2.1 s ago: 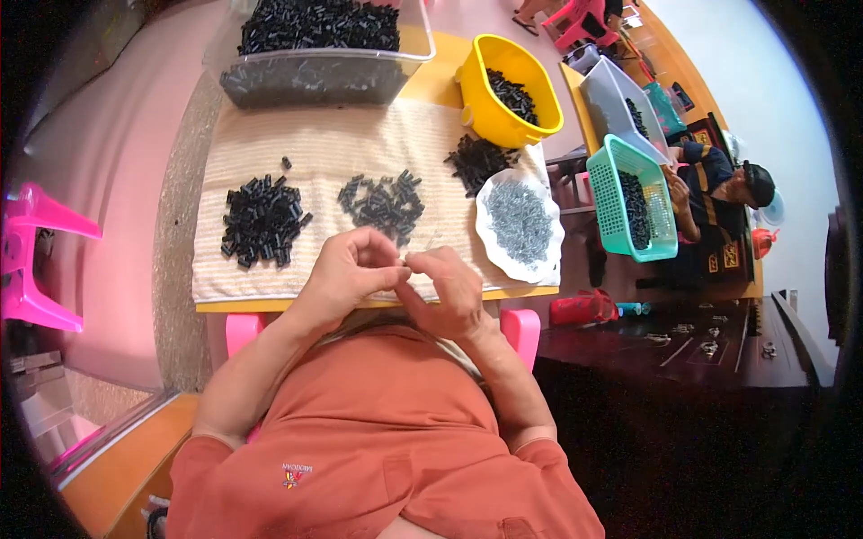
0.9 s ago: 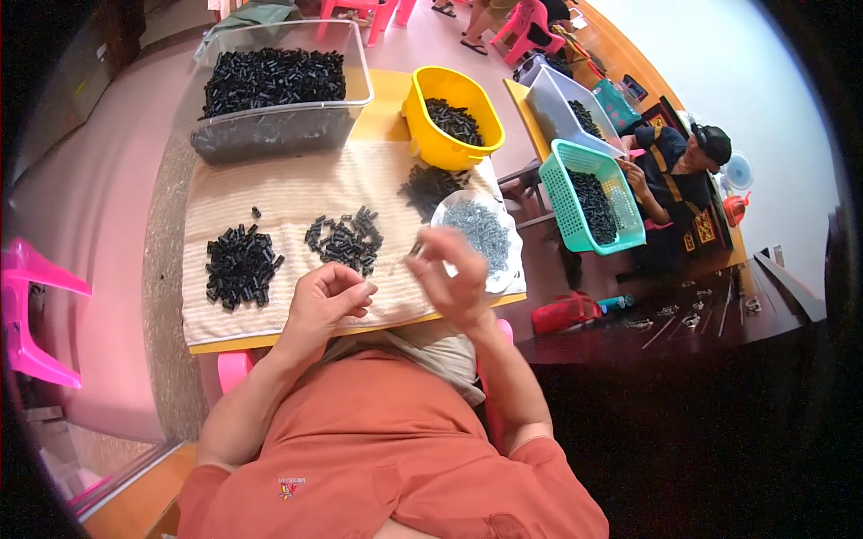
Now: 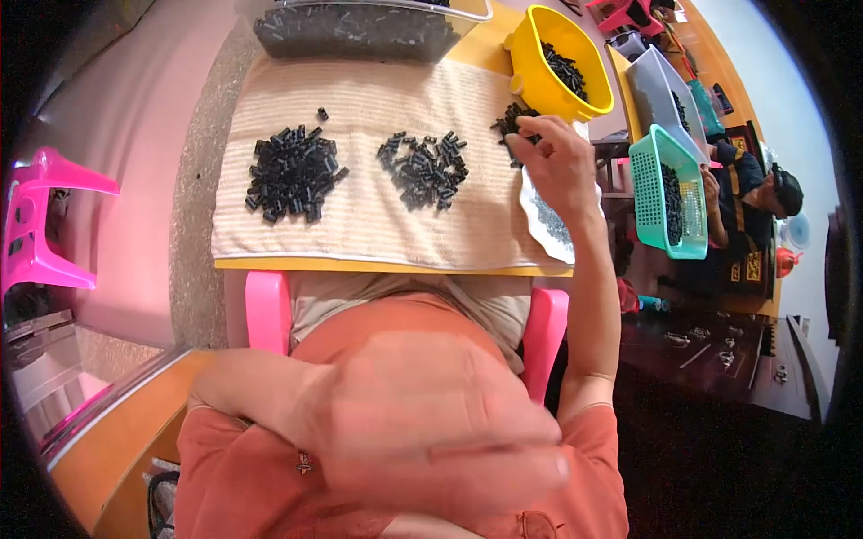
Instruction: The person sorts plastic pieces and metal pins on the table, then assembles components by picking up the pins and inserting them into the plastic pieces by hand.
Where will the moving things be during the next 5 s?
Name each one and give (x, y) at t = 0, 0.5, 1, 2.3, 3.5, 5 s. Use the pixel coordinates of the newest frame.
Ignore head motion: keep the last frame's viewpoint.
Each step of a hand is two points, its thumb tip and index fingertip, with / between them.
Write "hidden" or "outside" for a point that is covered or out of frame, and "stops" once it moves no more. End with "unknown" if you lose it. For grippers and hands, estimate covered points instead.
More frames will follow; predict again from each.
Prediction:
small black plastic piece: hidden hidden (417, 160) (455, 210) hidden hidden
left hand: (529, 476)/(546, 443) (611, 535)/(607, 526) (540, 379)/(567, 355) (444, 213)/(441, 192) (433, 212)/(437, 200) (439, 222)/(438, 212)
right hand: (515, 141)/(523, 126) (463, 167)/(463, 153) (409, 168)/(405, 150) (447, 224)/(453, 197) (477, 217)/(474, 210) (481, 223)/(483, 219)

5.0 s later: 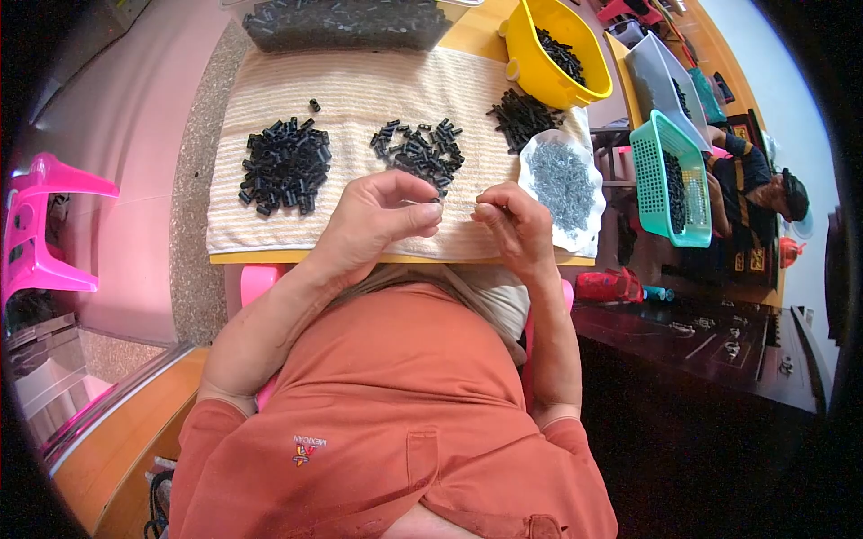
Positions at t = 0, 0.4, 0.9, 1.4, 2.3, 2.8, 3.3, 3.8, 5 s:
small black plastic piece: hidden hidden hidden (440, 192) (440, 193) (440, 189) (455, 178) (457, 193) (436, 232)
left hand: (435, 208)/(434, 198) (437, 215)/(438, 204) (443, 231)/(441, 209) (443, 228)/(438, 210) (418, 189)/(408, 183) (417, 190)/(408, 183) (423, 197)/(413, 191) (426, 203)/(417, 193) (436, 243)/(432, 211)
right hand: (479, 209)/(481, 204) (463, 214)/(461, 208) (457, 222)/(455, 221) (455, 229)/(449, 216) (446, 204)/(450, 190) (446, 200)/(448, 186) (454, 191)/(452, 171) (461, 195)/(458, 185) (443, 237)/(439, 236)

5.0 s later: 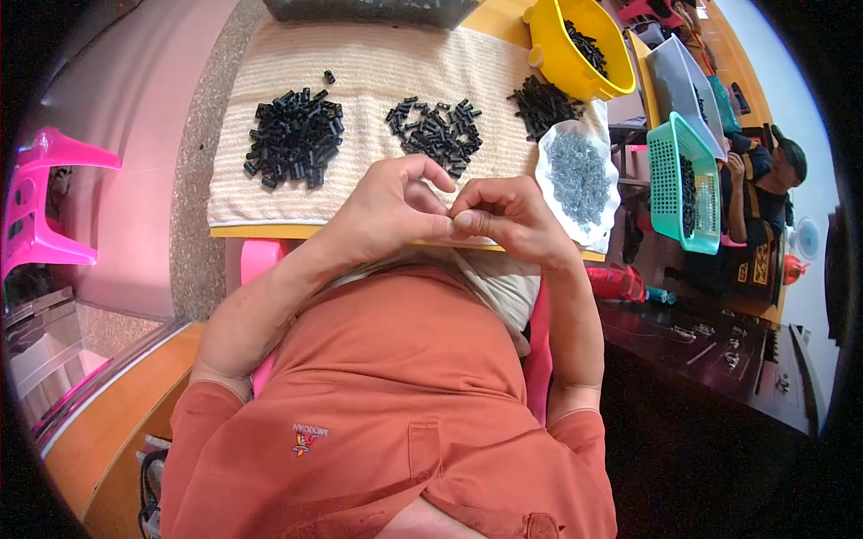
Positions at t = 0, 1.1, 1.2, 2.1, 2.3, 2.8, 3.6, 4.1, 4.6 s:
small black plastic piece: (450, 214) (457, 196) (457, 197) (474, 197) (567, 136) hidden hidden hidden hidden
left hand: (450, 226)/(447, 193) (452, 203)/(441, 180) (453, 205)/(441, 182) (459, 197)/(447, 191) (451, 187)/(440, 187) (442, 176)/(434, 176) (430, 165)/(426, 161) (429, 160)/(423, 159) (406, 136)/(399, 135)
right hand: (457, 220)/(453, 219) (448, 217)/(468, 188) (447, 216)/(466, 191) (468, 203)/(486, 181) (554, 143)/(575, 124) (606, 66)/(614, 59) (475, 137)/(479, 125) (492, 134)/(491, 126) (483, 147)/(483, 128)

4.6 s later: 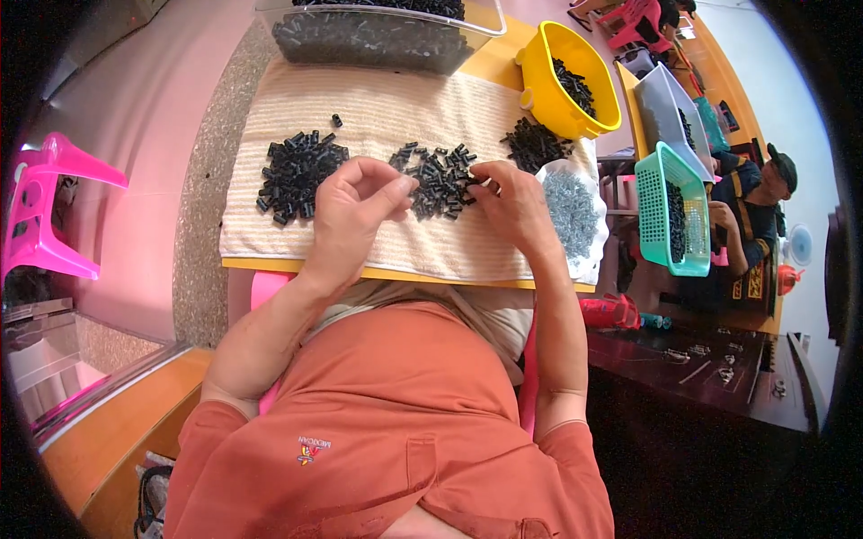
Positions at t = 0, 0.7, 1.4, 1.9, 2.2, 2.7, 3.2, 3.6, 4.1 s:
small black plastic piece: (479, 182) (453, 212) (450, 228) hidden hidden hidden hidden hidden hidden
left hand: (407, 181)/(401, 180) (437, 214)/(435, 205) (442, 234)/(445, 222) (444, 235)/(444, 219) (444, 236)/(445, 222) (446, 237)/(446, 223) (450, 254)/(453, 237) stops
right hand: (477, 189)/(477, 171) (457, 223)/(468, 205) (456, 235)/(462, 227) (450, 246)/(454, 224) (442, 254)/(453, 228) (453, 253)/(460, 230) (483, 245)/(485, 234) (549, 214)/(547, 200) (544, 217)/(542, 208)

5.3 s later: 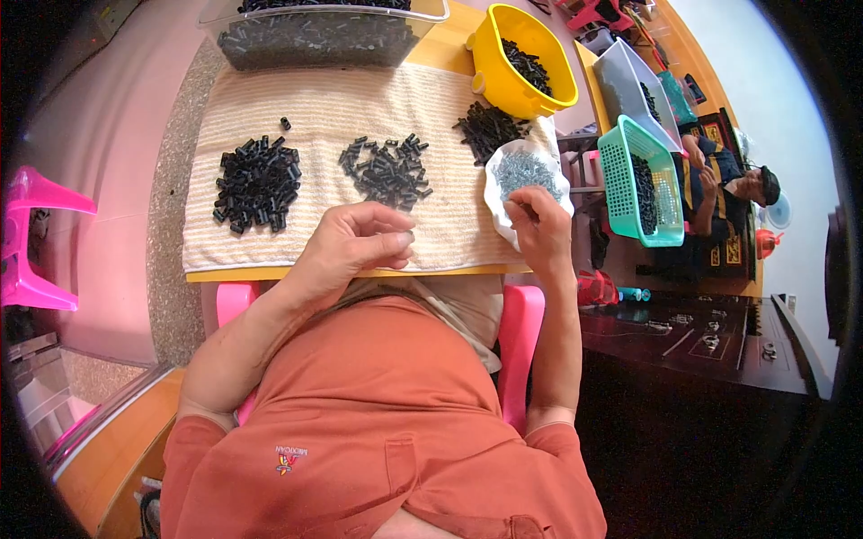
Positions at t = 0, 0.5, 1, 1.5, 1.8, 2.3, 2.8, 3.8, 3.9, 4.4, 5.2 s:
left hand: (405, 237)/(408, 229) (412, 239)/(412, 238) (413, 246)/(408, 242) (413, 242)/(408, 237) (406, 233)/(401, 231) (406, 232)/(400, 230) (408, 235)/(403, 230) (408, 235)/(402, 231) (408, 235)/(402, 231) (413, 231)/(408, 234) (438, 214)/(434, 210)
right hand: (510, 208)/(513, 202) (427, 253)/(431, 241) (421, 254)/(422, 248) (421, 247)/(419, 244) (434, 236)/(438, 228) (449, 218)/(449, 210) (459, 201)/(455, 189) (456, 216)/(444, 201) (454, 218)/(441, 203) (471, 219)/(467, 206) (477, 224)/(478, 218)

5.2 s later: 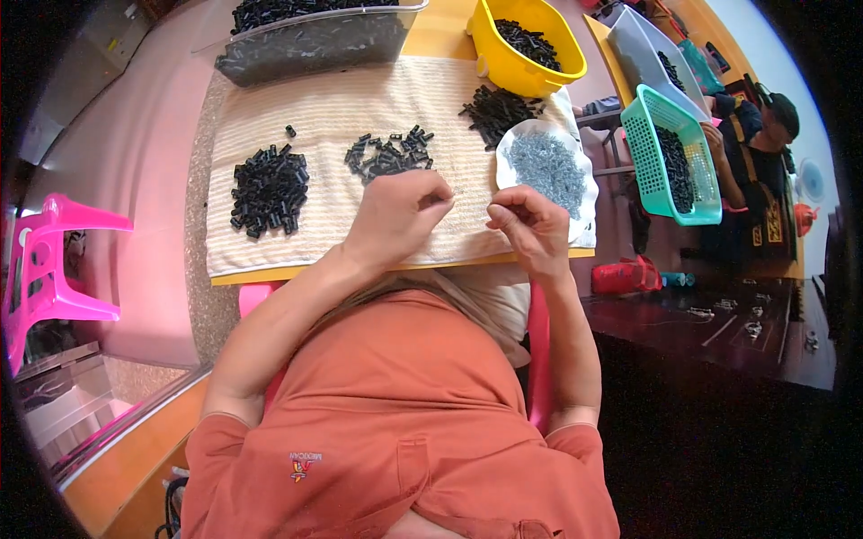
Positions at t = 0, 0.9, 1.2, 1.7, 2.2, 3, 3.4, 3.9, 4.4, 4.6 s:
thin metal pin: hidden hidden hidden (456, 225) (448, 229) (428, 212) (421, 203) (418, 202) (425, 206) (425, 207)
left hand: (448, 204)/(443, 201) (442, 226)/(437, 223) (439, 224)/(433, 220) (428, 216)/(433, 208) (438, 235)/(438, 217) (427, 223)/(423, 211) (418, 210)/(412, 200) (418, 209)/(411, 201) (422, 213)/(416, 206) (422, 213)/(416, 207)
right hand: (492, 211)/(492, 205) (455, 235)/(453, 227) (451, 235)/(449, 225) (458, 231)/(458, 220) (453, 238)/(456, 226) (449, 243)/(435, 218) (453, 189)/(440, 171) (453, 184)/(445, 170) (451, 195)/(445, 180) (452, 198)/(451, 184)

